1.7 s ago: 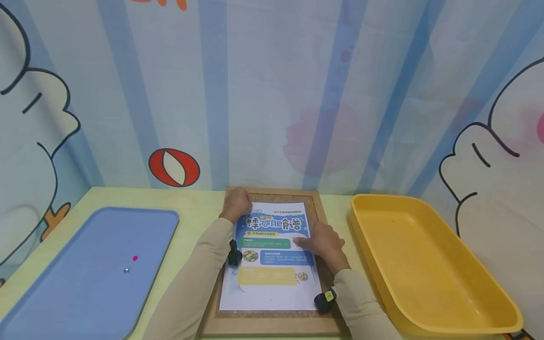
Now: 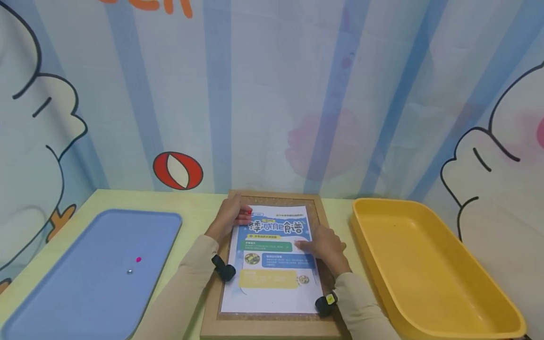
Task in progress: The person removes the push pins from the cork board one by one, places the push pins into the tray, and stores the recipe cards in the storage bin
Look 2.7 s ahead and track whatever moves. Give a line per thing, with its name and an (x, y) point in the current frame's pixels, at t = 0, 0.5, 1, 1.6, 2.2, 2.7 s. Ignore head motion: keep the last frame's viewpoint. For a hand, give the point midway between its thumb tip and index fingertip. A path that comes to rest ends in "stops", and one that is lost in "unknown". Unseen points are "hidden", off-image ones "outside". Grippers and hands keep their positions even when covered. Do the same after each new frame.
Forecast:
red push pin: (248, 212) (251, 222) (249, 242) (238, 256) (213, 259) (201, 256)
left hand: (247, 199) (250, 206) (250, 224) (238, 235) (216, 239) (205, 237)

